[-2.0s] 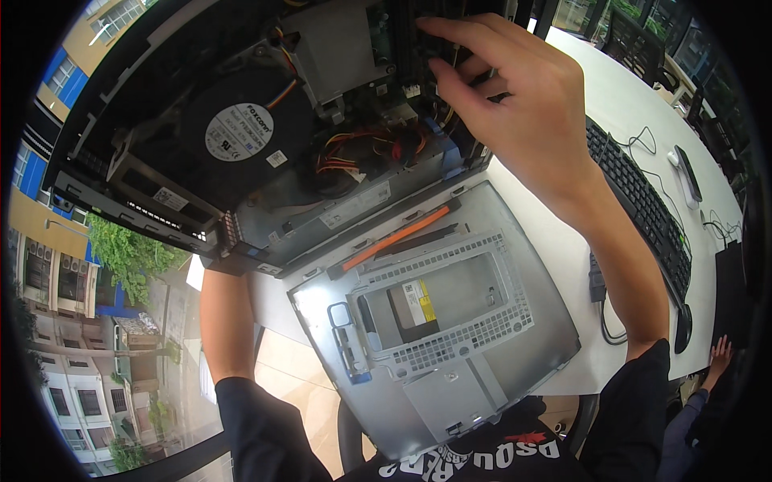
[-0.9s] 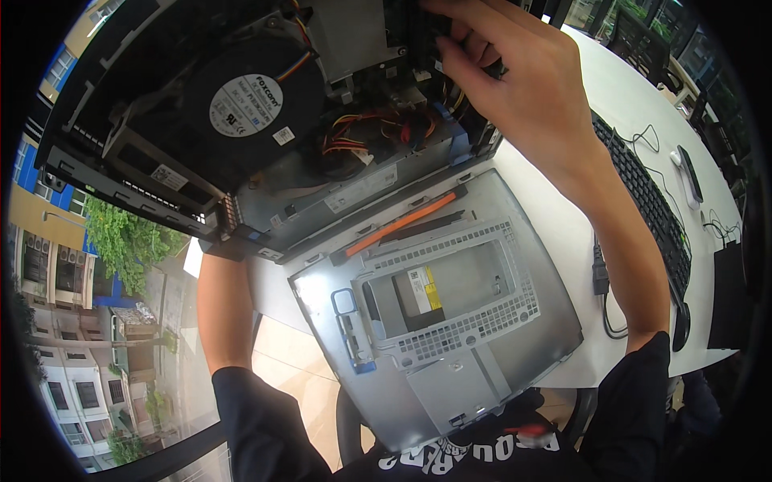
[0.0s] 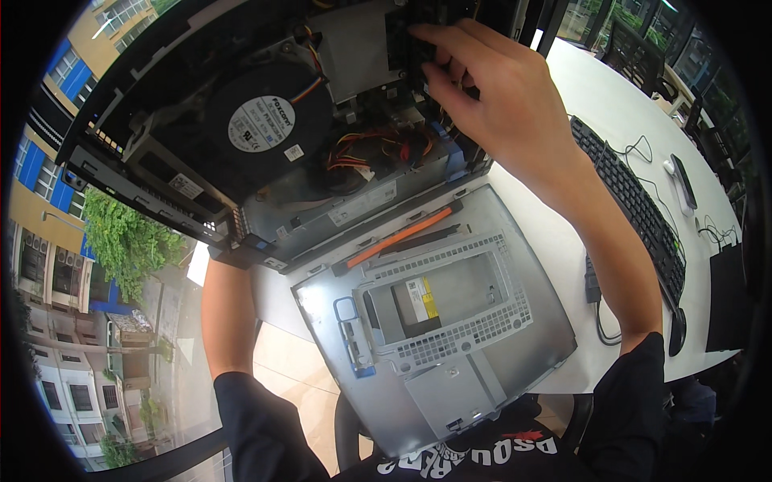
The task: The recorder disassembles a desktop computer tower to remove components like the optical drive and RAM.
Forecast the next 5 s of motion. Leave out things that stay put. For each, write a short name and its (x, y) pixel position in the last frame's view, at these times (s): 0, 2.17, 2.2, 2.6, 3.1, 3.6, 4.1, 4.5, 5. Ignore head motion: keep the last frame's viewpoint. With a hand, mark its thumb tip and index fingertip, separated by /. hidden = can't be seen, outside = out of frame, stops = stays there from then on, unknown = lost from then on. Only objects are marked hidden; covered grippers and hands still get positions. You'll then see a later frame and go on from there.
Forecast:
left hand: (197, 149)/(220, 138) outside outside outside outside outside outside outside outside
right hand: (432, 68)/(412, 33) (411, 32)/(420, 40) (409, 33)/(413, 40) (421, 21)/(420, 25) (420, 37)/(421, 35) (418, 61)/(424, 69) (419, 52)/(433, 59) (468, 258)/(459, 237) (467, 327)/(454, 276)

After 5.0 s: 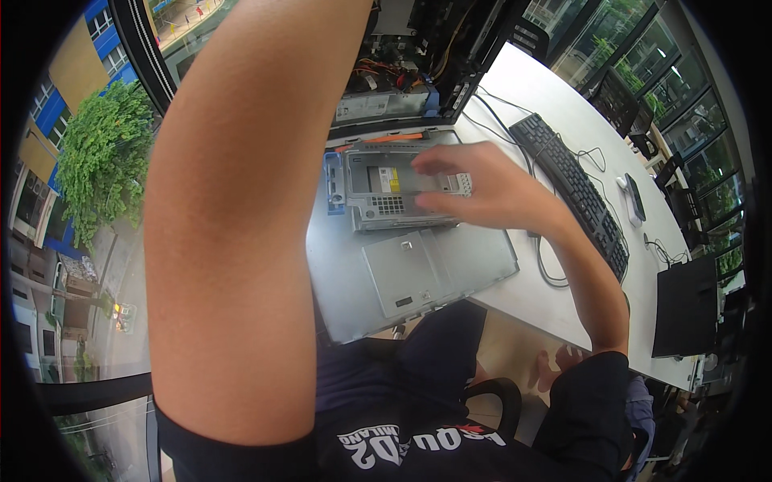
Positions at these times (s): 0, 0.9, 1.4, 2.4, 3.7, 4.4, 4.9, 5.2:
silver metal drive cage with blue latch: (398, 188) (459, 170) (459, 185) (435, 194) (422, 187) (453, 150) (464, 63) (466, 37)
right hand: (428, 197)/(421, 164) (464, 175)/(455, 148) (498, 150)/(472, 163) (461, 157)/(456, 176) (427, 232)/(426, 192) (475, 85)/(458, 119) (507, 54)/(488, 54) (517, 40)/(493, 35)

